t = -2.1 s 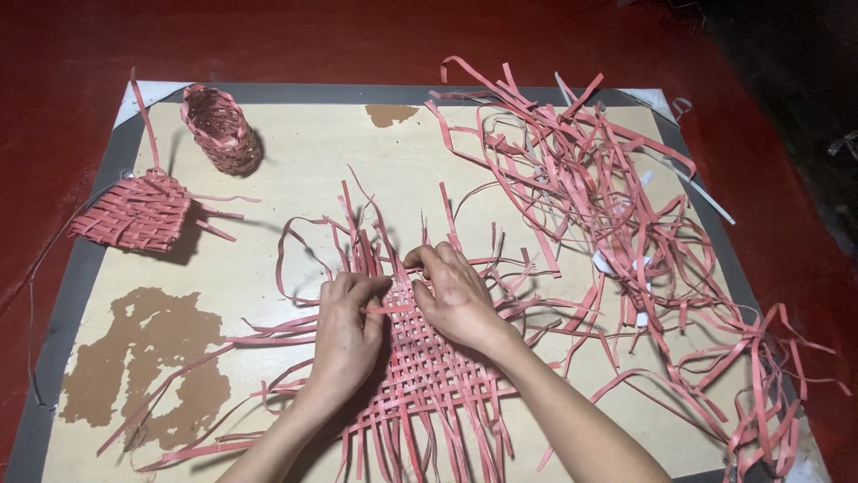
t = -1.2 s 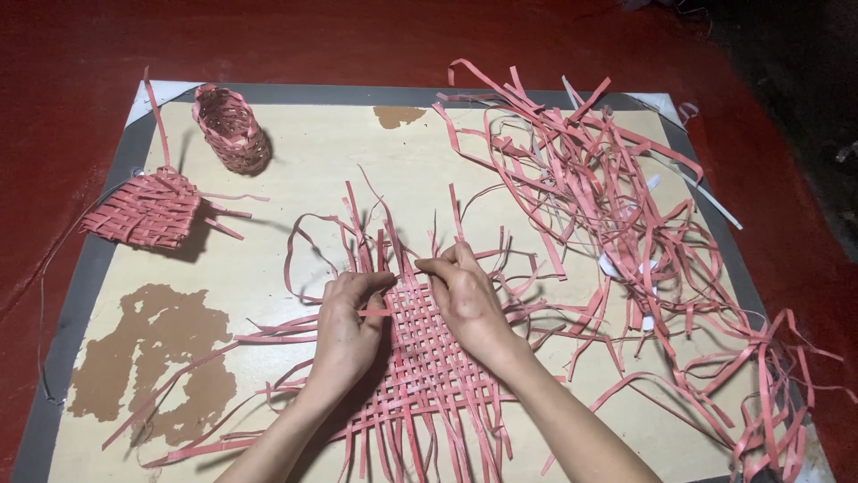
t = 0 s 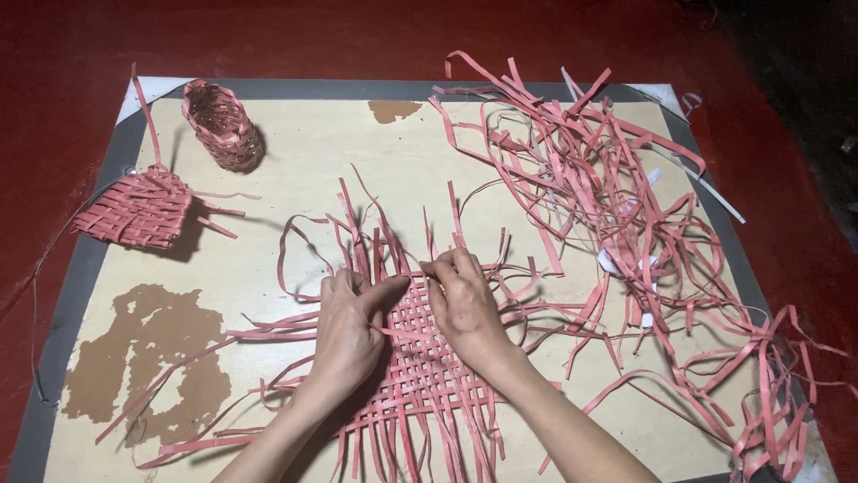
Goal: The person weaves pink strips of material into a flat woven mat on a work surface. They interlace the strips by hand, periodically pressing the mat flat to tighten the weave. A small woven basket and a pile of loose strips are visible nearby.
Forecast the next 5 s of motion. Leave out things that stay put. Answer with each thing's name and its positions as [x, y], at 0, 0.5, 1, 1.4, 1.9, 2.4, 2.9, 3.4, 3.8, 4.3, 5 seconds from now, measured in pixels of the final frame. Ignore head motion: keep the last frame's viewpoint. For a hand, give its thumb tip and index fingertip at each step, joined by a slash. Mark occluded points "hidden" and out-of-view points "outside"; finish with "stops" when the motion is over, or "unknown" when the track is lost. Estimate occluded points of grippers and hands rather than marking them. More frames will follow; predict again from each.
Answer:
left hand: [373, 306]/[406, 288] [378, 306]/[409, 272] [369, 311]/[390, 282] [409, 351]/[439, 297] [425, 231]/[424, 234] [428, 253]/[423, 254] [429, 252]/[423, 250] [417, 241]/[418, 230] [414, 237]/[431, 219] [417, 233]/[428, 223] [420, 223]/[417, 229]
right hand: [435, 286]/[422, 273] [435, 289]/[423, 276] [436, 282]/[429, 275] [438, 284]/[434, 275] [439, 299]/[438, 285] [442, 306]/[438, 288] [437, 298]/[436, 293] [438, 290]/[431, 286] [435, 290]/[430, 287] [435, 291]/[431, 291] [438, 292]/[438, 295]

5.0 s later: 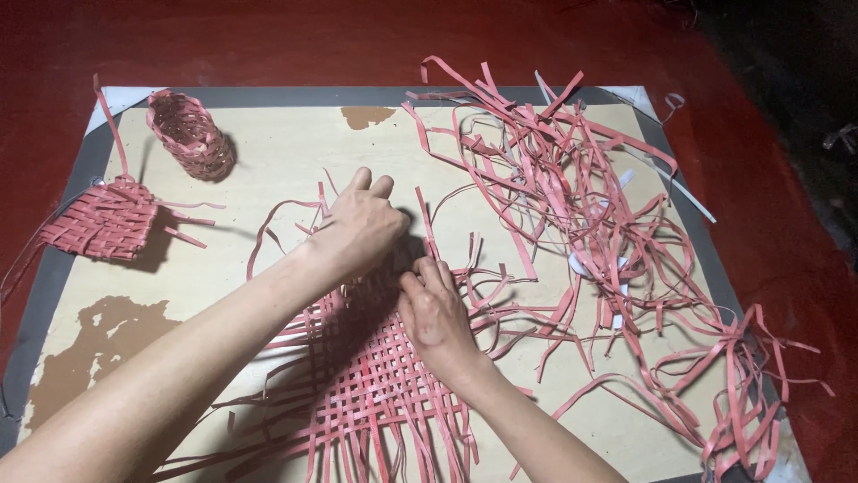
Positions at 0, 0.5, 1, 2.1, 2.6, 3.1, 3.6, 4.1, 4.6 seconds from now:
left hand: [387, 228]/[386, 235] [394, 228]/[409, 221] [341, 289]/[349, 293] [326, 295]/[324, 280] [326, 291]/[331, 285] [320, 293]/[329, 285] [345, 294]/[355, 280] [330, 288]/[340, 274] [345, 276]/[345, 269]
right hand: [404, 298]/[404, 300] [404, 298]/[405, 295] [405, 291]/[391, 275] [380, 295]/[363, 286] [380, 295]/[361, 275] [383, 295]/[365, 285] [366, 296]/[359, 284] [366, 294]/[361, 285] [364, 299]/[364, 289]

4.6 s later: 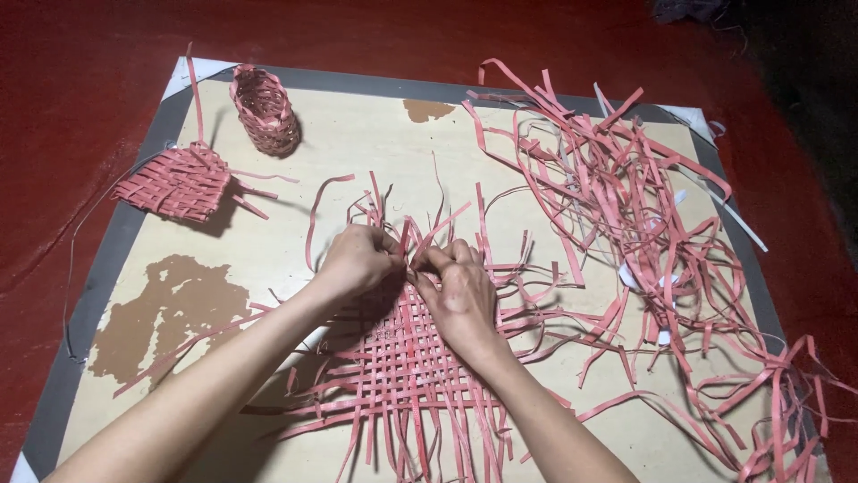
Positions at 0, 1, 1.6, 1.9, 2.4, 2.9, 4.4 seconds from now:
left hand: [401, 262]/[400, 256] [402, 255]/[390, 226] [400, 268]/[404, 253] [400, 281]/[406, 265] [399, 298]/[408, 280] [367, 293]/[413, 261] [360, 271]/[369, 264]
right hand: [418, 286]/[419, 276] [419, 283]/[421, 277] [421, 280]/[417, 273] [414, 276]/[420, 271] [416, 276]/[423, 273] [416, 283]/[417, 271] [396, 275]/[386, 272]

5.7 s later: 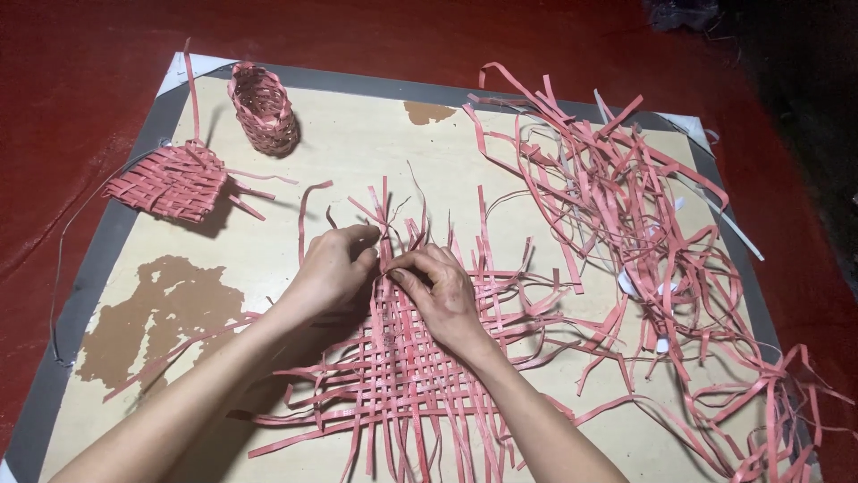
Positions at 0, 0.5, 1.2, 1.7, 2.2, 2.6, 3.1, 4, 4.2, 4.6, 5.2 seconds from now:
left hand: [369, 250]/[378, 235] [385, 252]/[376, 241] [379, 246]/[383, 250] [378, 250]/[376, 250] [379, 315]/[385, 303] [339, 302]/[395, 272] [333, 274]/[348, 252] [329, 282]/[347, 265] [319, 294]/[349, 273] [319, 304]/[327, 306] [358, 255]/[364, 263]
right hand: [396, 273]/[389, 270] [397, 275]/[390, 272] [393, 278]/[391, 272] [391, 275]/[390, 272] [395, 272]/[395, 269] [394, 278]/[390, 270] [402, 276]/[394, 269] [383, 289]/[376, 282] [375, 291]/[366, 279] [374, 287]/[371, 277] [373, 284]/[372, 277]

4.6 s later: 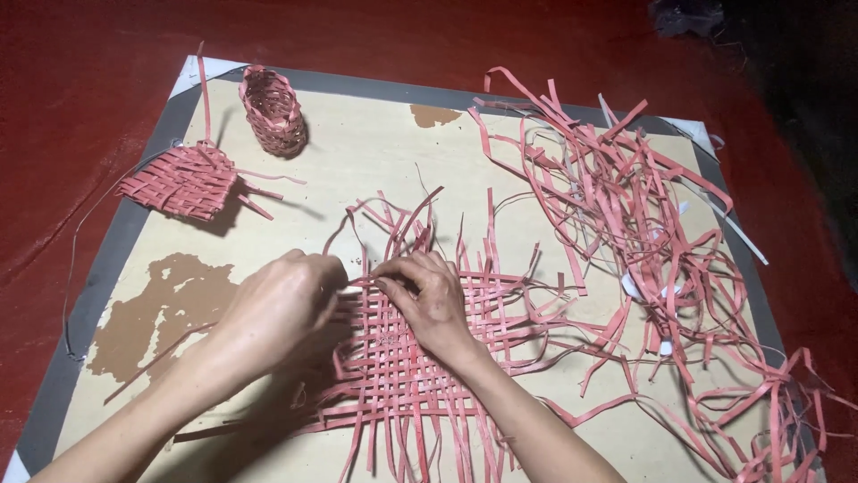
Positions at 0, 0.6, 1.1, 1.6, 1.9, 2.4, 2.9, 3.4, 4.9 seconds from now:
flat pink woven mat: [421, 345] [422, 345] [419, 347] [414, 349] [417, 348] [418, 347] [420, 349] [435, 359] [431, 350]
left hand: [325, 302]/[333, 304] [363, 255]/[370, 262] [360, 270]/[363, 269] [365, 289]/[366, 289] [351, 272]/[369, 256] [341, 281]/[364, 273] [307, 306]/[339, 290] [376, 356]/[410, 292] [404, 326]/[415, 277]
right hand: [379, 286]/[376, 277] [379, 283]/[377, 277] [381, 279]/[381, 275] [378, 276]/[376, 271] [379, 284]/[381, 264] [388, 278]/[384, 277] [385, 270]/[388, 264] [476, 305]/[465, 282] [460, 318]/[448, 286]

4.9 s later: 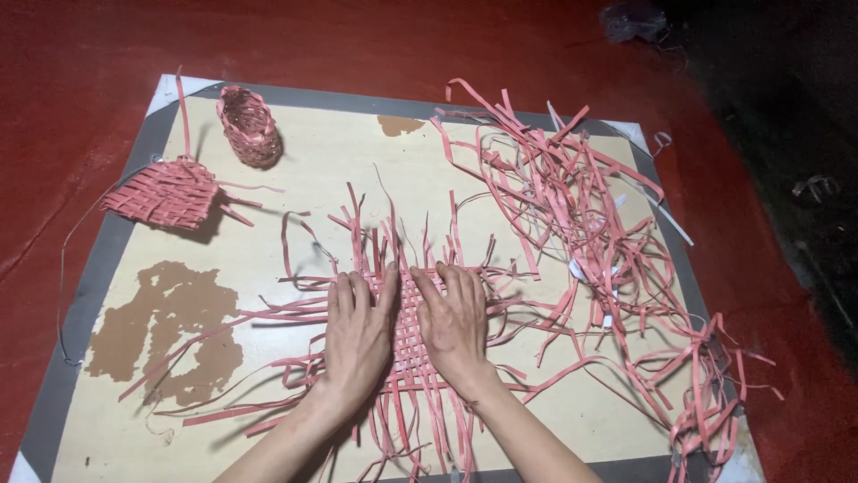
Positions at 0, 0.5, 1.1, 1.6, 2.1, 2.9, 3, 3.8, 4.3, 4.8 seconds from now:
flat pink woven mat: [402, 331] [402, 330] [403, 331] [405, 332] [419, 329] [421, 326] [420, 328] [415, 328] [376, 329] [377, 331]
left hand: [378, 312]/[385, 268] [379, 314]/[387, 276] [379, 316]/[384, 274] [379, 312]/[384, 275] [380, 314]/[388, 268] [446, 307]/[444, 267] [445, 309]/[444, 272] [450, 313]/[446, 277] [425, 337]/[417, 281] [407, 308]/[419, 273]
right hand: [426, 302]/[414, 274] [427, 301]/[413, 274] [431, 307]/[413, 275] [429, 301]/[411, 272] [493, 297]/[475, 262] [473, 337]/[477, 304] [474, 338]/[472, 307] [532, 346]/[502, 324] [565, 337]/[561, 307] [529, 375]/[518, 346]

